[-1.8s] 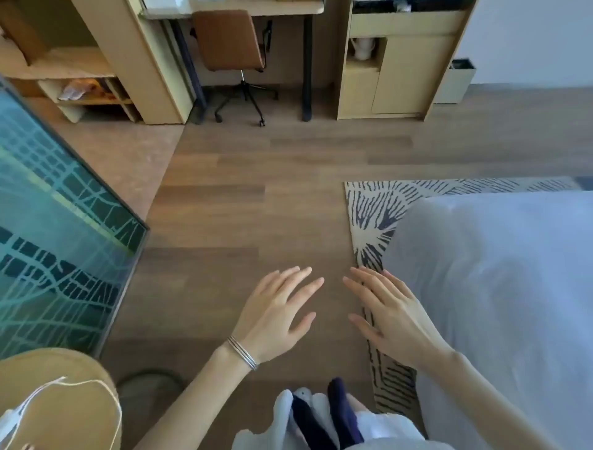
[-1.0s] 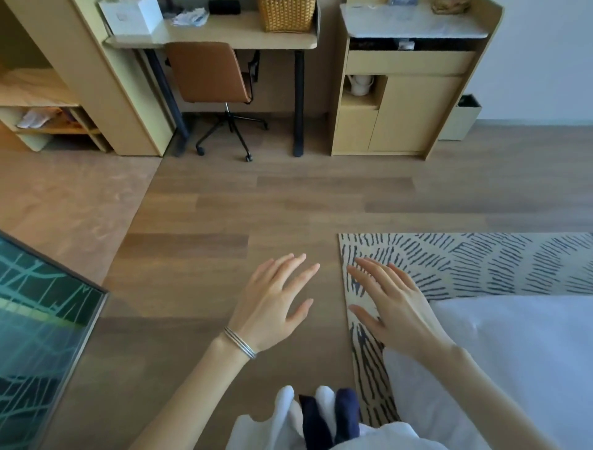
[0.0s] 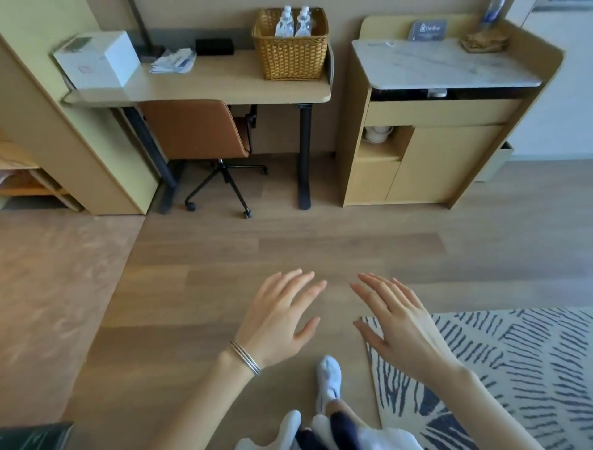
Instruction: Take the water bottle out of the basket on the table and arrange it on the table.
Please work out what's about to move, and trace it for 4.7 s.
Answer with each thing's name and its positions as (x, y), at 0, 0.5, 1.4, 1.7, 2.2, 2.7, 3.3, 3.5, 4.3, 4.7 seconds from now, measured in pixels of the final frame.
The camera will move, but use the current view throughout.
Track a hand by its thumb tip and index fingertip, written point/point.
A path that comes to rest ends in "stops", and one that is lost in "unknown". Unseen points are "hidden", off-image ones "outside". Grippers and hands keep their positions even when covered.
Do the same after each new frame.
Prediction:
clear water bottle with blue label: (284, 25) (284, 25) (284, 25) (284, 25) (284, 25) (284, 25) (284, 25) (284, 25) outside outside
white paper bottle neck tag: (282, 31) (282, 31) (282, 31) (282, 31) (282, 31) (282, 31) (282, 31) (282, 31) outside outside
left hand: (316, 317)/(320, 283) (319, 182)/(319, 169) (292, 93)/(294, 85) (288, 85)/(290, 81) (294, 45)/(294, 43) (278, 37)/(278, 37) (273, 40)/(274, 41) (274, 40)/(274, 42) (263, 40)/(265, 41) (233, 54)/(237, 53)
right hand: (357, 322)/(357, 286) (345, 186)/(346, 168) (309, 89)/(310, 80) (306, 91)/(305, 80) (309, 45)/(308, 39) (296, 35)/(296, 26) (283, 26)/(289, 10) (279, 27)/(284, 10) (272, 2)/outside outside

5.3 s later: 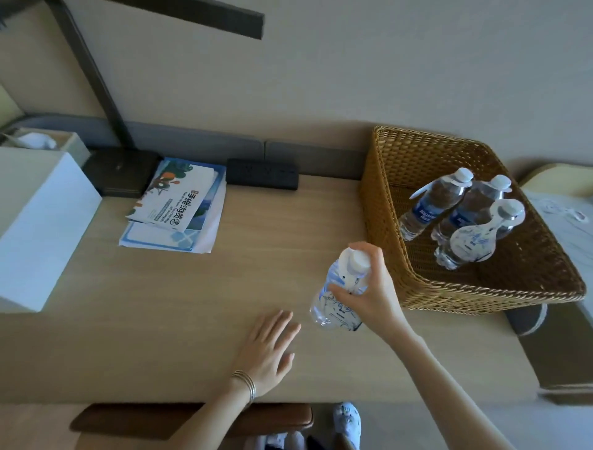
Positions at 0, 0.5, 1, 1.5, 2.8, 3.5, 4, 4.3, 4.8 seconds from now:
clear water bottle with blue label: (339, 289) (312, 250) (313, 240) stops
clear water bottle with blue label: (479, 236) (479, 236) (479, 236) (479, 236) (478, 237) (439, 258) (316, 303) (310, 295) (308, 294)
white paper bottle neck tag: (341, 305) (310, 262) (298, 259) stops
white paper bottle neck tag: (474, 240) (474, 240) (474, 240) (474, 240) (471, 238) (427, 279) (308, 303) (293, 315) (290, 312)
left hand: (289, 360)/(294, 332) (291, 359)/(297, 330) (340, 365)/(347, 340) (402, 368)/(406, 342) (441, 307)/(457, 277) (321, 370)/(327, 338) (278, 379)/(280, 348) (283, 411)/(292, 380) (440, 348)/(451, 329)
right hand: (330, 290)/(349, 250) (300, 254)/(316, 216) (369, 250)/(393, 199) (499, 247)/(537, 206) (476, 235)/(499, 199) (442, 278)/(495, 207) (300, 317)/(323, 269) (298, 329)/(320, 252) (474, 272)/(487, 235)

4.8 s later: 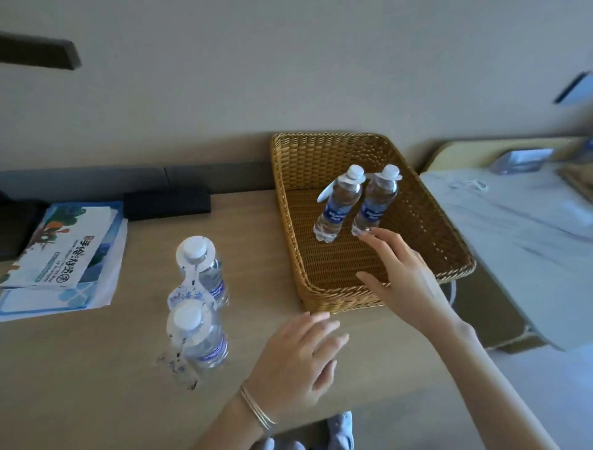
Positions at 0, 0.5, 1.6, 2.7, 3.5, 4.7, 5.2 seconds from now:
clear water bottle with blue label: (375, 201) (375, 201) (421, 190) (274, 318) (277, 314) stops
clear water bottle with blue label: (339, 203) (339, 203) (339, 203) (339, 203) (339, 203) (387, 194) (439, 316)
white paper bottle neck tag: (380, 176) (380, 176) (399, 142) (260, 272) (268, 281) stops
white paper bottle neck tag: (327, 191) (327, 191) (327, 191) (327, 191) (327, 191) (362, 181) (428, 276)
left hand: (335, 362)/(345, 337) (395, 292)/(375, 274) (370, 310)/(364, 282) (259, 449)/(267, 412) (380, 311)/(382, 279) (367, 294)/(365, 278) (314, 386)/(328, 353)
right hand: (359, 273)/(364, 234) (389, 215)/(400, 170) (408, 204)/(444, 131) (257, 337)/(263, 284) (412, 245)/(427, 199) (385, 198)/(399, 142) (446, 347)/(479, 253)

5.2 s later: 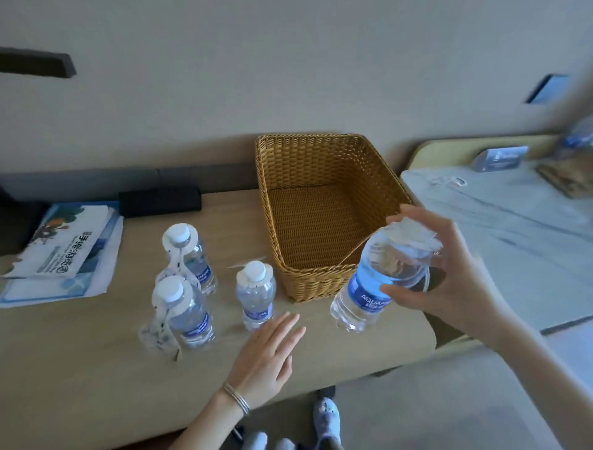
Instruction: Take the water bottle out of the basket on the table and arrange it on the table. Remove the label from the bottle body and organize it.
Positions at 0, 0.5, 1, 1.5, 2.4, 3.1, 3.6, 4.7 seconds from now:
clear water bottle with blue label: (383, 276) (322, 313) (328, 311) stops
white paper bottle neck tag: (176, 272) (176, 272) (176, 272) (176, 272) (176, 272) (176, 272) (176, 272) (139, 271)
white paper bottle neck tag: (158, 335) (158, 335) (158, 335) (158, 335) (90, 331) (82, 342) (21, 368) (21, 368)
white paper bottle neck tag: (371, 241) (292, 315) (307, 300) stops
left hand: (290, 358)/(303, 329) (269, 420)/(277, 379) (239, 440)/(248, 405) (152, 449)/(165, 412) (103, 408)/(125, 380) (93, 404)/(110, 374) (76, 392)/(100, 376) (78, 386)/(101, 369)
right hand: (382, 298)/(400, 214) (316, 331)/(310, 281) (340, 344)/(333, 281) (213, 386)/(217, 346) (128, 334)/(134, 335) (116, 344)/(114, 340) (136, 342)/(140, 334) (114, 279)/(118, 282)

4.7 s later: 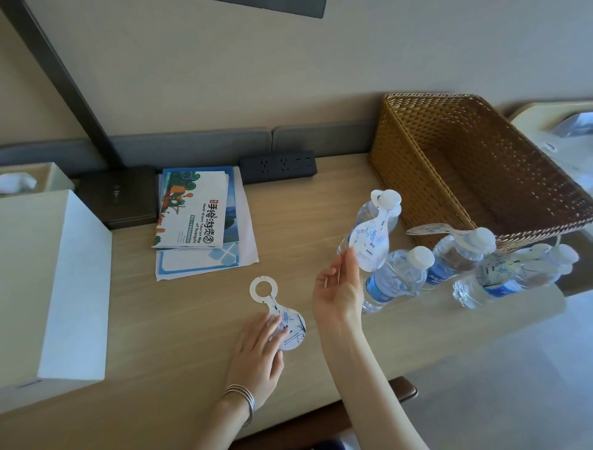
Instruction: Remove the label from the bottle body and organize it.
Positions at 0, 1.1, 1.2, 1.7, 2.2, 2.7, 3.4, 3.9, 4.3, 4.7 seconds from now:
clear water bottle with blue label: (397, 278) (397, 278) (397, 278) (397, 278) (384, 274) (329, 248) stops
clear water bottle with blue label: (458, 256) (458, 256) (458, 256) (458, 256) (458, 256) (458, 256) (438, 264) (442, 262) stops
white paper bottle neck tag: (370, 240) (305, 317) (300, 323) (288, 325) (302, 331) stops
white paper bottle neck tag: (432, 229) (432, 229) (432, 229) (432, 229) (432, 229) (432, 229) (415, 248) (442, 277) (469, 272) (460, 249)
left hand: (278, 351)/(287, 335) (277, 359)/(285, 343) (279, 358)/(283, 344) (280, 354)/(289, 339) (288, 353)/(295, 340) (288, 355)/(295, 341) (288, 355)/(295, 342) (288, 355)/(295, 341) (295, 371)/(305, 354) (319, 384)/(333, 367)
right hand: (346, 249)/(347, 252) (314, 332)/(320, 305) (314, 338)/(316, 316) (299, 333)/(303, 316) (365, 281)/(414, 254) (411, 251)/(445, 236) (463, 233)/(467, 223) (456, 279)/(477, 277) (487, 293)/(484, 291) (474, 277)/(489, 271)

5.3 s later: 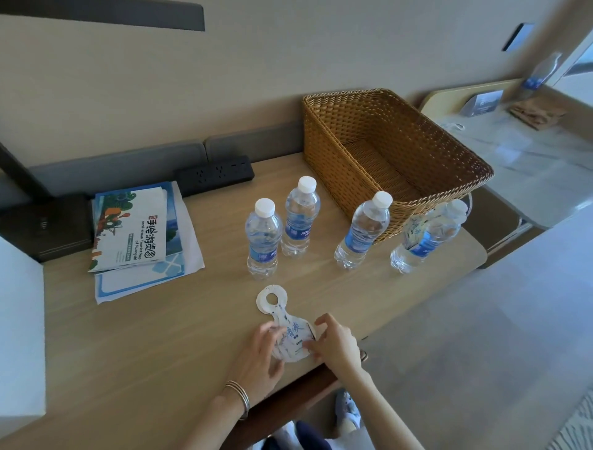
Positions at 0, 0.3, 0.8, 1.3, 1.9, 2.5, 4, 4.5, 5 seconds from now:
clear water bottle with blue label: (429, 237) (429, 237) (424, 245) (380, 274) (379, 280) stops
white paper bottle neck tag: (419, 228) (419, 228) (409, 238) (384, 282) (378, 291) (401, 276) (295, 334) (200, 335) (167, 349)
left hand: (283, 372)/(287, 338) (287, 363)/(298, 348) (285, 362)/(298, 346) (285, 362)/(298, 346) (284, 362)/(298, 346) (284, 362)/(298, 345) (284, 368)/(291, 347) (207, 360)/(208, 347) (181, 366)/(178, 365)
right hand: (305, 340)/(315, 324) (428, 229)/(442, 214) (439, 224)/(451, 213) (405, 249)/(393, 231) (385, 304)/(412, 282) (415, 294)/(426, 281) (306, 339)/(303, 324) (317, 350)/(302, 336) (310, 348)/(296, 333)

